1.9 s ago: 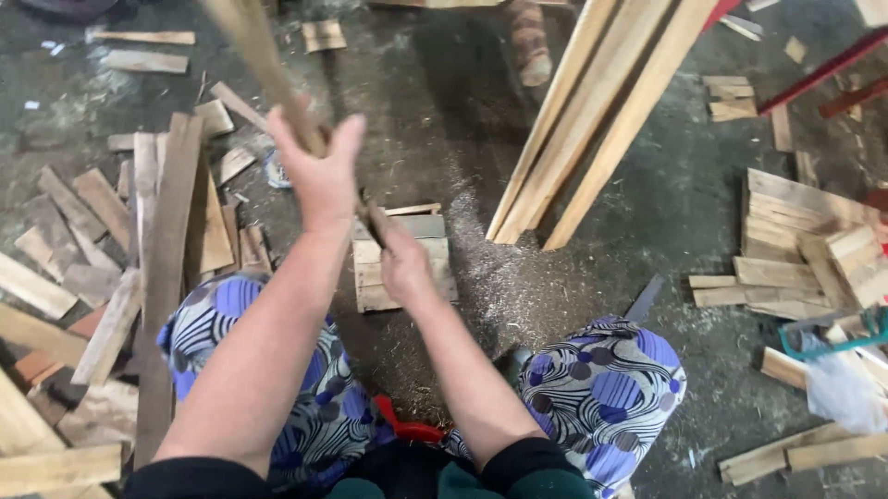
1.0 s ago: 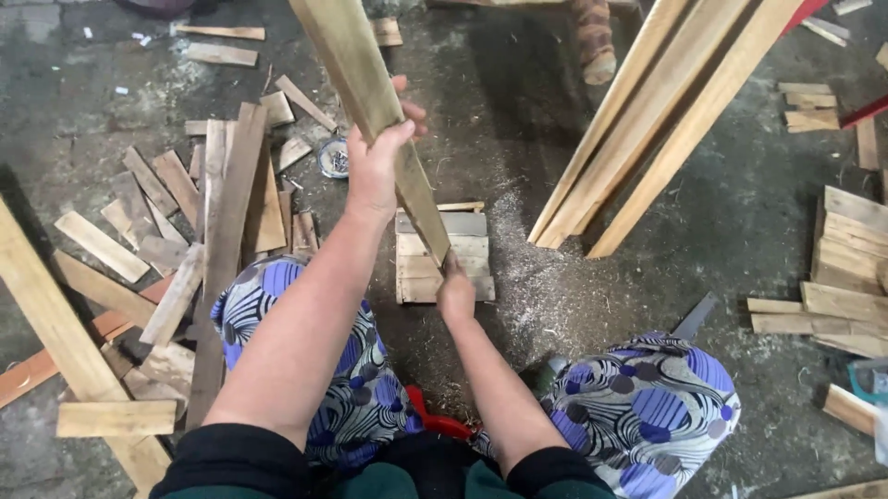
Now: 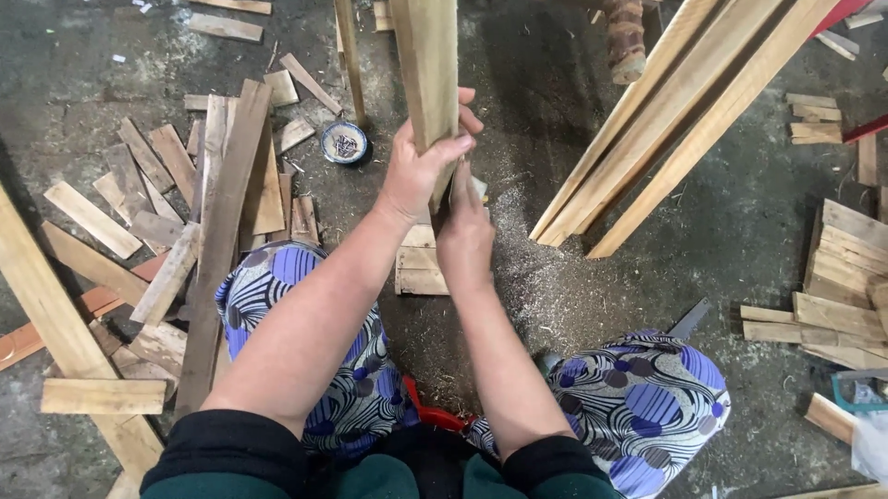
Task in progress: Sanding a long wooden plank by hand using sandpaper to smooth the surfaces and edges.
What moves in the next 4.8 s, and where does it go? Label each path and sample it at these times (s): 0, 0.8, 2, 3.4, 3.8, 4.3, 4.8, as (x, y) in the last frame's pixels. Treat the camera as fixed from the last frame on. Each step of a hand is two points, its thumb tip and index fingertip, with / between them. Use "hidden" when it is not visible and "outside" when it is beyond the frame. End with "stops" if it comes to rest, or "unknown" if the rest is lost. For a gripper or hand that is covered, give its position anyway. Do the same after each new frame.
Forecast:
long wooden plank: (433, 111) (381, 93) (383, 94) (431, 107) (450, 121) (439, 117) (434, 115)
piece of sandpaper: (469, 189) (446, 221) (461, 186) (462, 200) (458, 193) (450, 260) (456, 209)
left hand: (467, 142)/(471, 94) (407, 92)/(398, 60) (421, 86)/(359, 81) (455, 142)/(465, 98) (481, 162)/(488, 116) (473, 150)/(473, 107) (472, 150)/(470, 109)
right hand: (443, 202)/(465, 164) (442, 243)/(446, 204) (440, 204)/(457, 171) (448, 218)/(466, 184) (450, 202)/(474, 151) (452, 266)/(452, 246) (451, 234)/(461, 189)

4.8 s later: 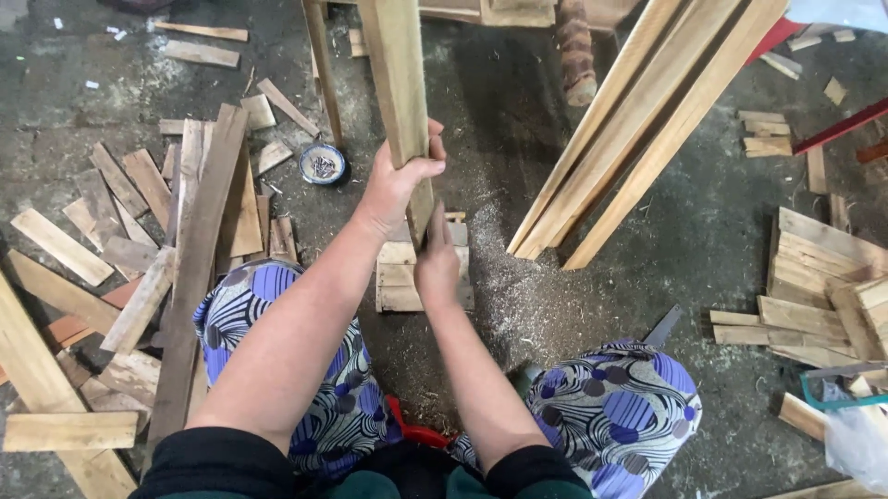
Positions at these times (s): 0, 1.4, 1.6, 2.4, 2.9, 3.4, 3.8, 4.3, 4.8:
long wooden plank: (407, 136) (382, 121) (372, 114) (411, 129) (425, 134) (418, 131) (413, 138) (438, 163) (497, 218)
piece of sandpaper: (434, 225) (417, 218) (435, 278) (446, 261) (451, 230) (451, 220) (448, 230) (454, 288) (440, 280)
left hand: (444, 168)/(440, 130) (416, 139)/(408, 112) (407, 133)/(401, 107) (445, 144)/(424, 130) (449, 139)/(456, 123) (444, 134)/(436, 114) (444, 148)/(432, 118) (448, 194)/(437, 166) (477, 223)/(468, 213)
right hand: (430, 249)/(438, 205) (419, 249)/(421, 205) (435, 280)/(436, 259) (454, 256)/(455, 229) (436, 243)/(453, 210) (437, 244)/(443, 195) (441, 246)/(446, 218) (438, 297)/(441, 272) (447, 250)/(453, 213)

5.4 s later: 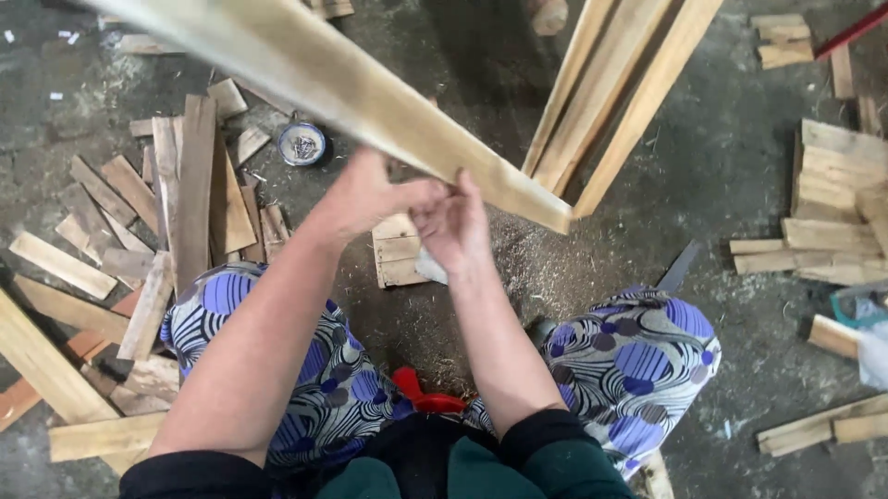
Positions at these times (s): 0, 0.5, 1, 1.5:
long wooden plank: (395, 128) (293, 109) (291, 97) (303, 97)
piece of sandpaper: (433, 263) (438, 252) (468, 203) (440, 214)
left hand: (436, 195)/(409, 102) (259, 60)/(262, 38) (314, 84)/(321, 62) (323, 78)/(330, 63)
right hand: (465, 168)/(438, 171) (450, 287)/(434, 241) (478, 220)/(479, 209) (441, 230)/(438, 205)

